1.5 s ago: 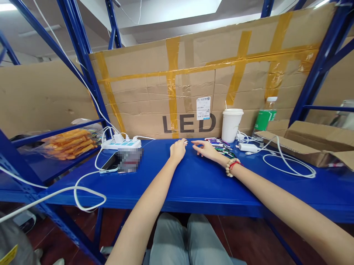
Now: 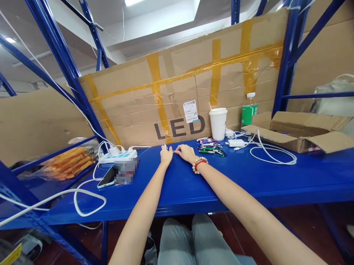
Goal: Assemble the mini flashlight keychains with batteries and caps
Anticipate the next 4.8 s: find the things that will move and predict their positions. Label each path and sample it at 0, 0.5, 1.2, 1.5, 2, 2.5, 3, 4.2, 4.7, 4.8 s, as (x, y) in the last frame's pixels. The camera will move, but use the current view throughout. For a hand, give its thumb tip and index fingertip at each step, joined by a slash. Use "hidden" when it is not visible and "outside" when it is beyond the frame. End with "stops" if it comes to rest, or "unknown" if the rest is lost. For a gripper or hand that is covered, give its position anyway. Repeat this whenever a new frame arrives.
silver mini flashlight keychain: (166, 147) (168, 147) (170, 148) (170, 147) (174, 142) (173, 142) (173, 142) hidden (203, 152) (199, 152)
right hand: (175, 151)/(176, 153) (172, 154)/(173, 155) (172, 153)/(175, 157) (173, 150)/(175, 154) (178, 143)/(176, 144) (178, 143)/(174, 141) (177, 143)/(173, 143) unknown

